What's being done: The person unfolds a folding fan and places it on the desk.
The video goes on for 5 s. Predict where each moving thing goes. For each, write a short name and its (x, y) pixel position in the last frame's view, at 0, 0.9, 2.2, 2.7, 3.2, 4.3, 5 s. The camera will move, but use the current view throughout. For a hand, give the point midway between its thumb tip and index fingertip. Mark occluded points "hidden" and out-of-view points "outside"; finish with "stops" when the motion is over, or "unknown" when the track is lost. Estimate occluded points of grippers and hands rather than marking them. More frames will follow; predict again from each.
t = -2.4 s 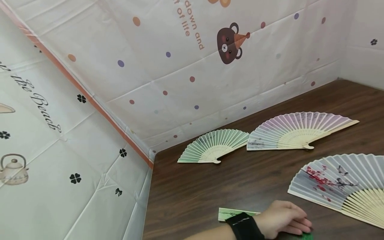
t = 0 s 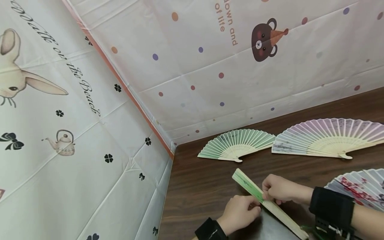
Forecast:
green folding fan with tassel: (267, 202) (267, 174) (270, 170) (270, 169) (271, 170) (272, 168) (273, 167)
left hand: (265, 210) (274, 185) (271, 186) (271, 188) (271, 189) (269, 189) (265, 188)
right hand: (269, 200) (270, 170) (284, 171) (287, 172) (289, 172) (296, 173) (300, 173)

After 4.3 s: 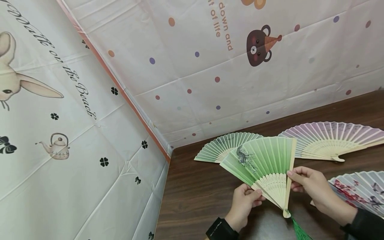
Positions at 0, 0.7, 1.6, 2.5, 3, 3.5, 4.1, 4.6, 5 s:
green folding fan with tassel: (268, 171) (268, 169) (268, 167) (267, 166) (267, 164) (266, 164) stops
left hand: (264, 192) (261, 190) (257, 189) (254, 188) (252, 187) (251, 186) stops
right hand: (291, 175) (294, 175) (296, 176) (300, 178) (299, 177) (300, 177) (301, 177) (303, 177) (304, 178)

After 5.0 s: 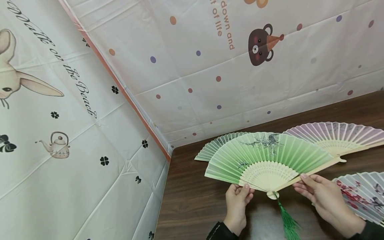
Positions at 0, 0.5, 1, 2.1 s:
green folding fan with tassel: (269, 161) (269, 161) (269, 159) (269, 174)
left hand: (250, 185) (249, 185) (249, 185) (251, 200)
right hand: (306, 179) (308, 180) (309, 181) (304, 189)

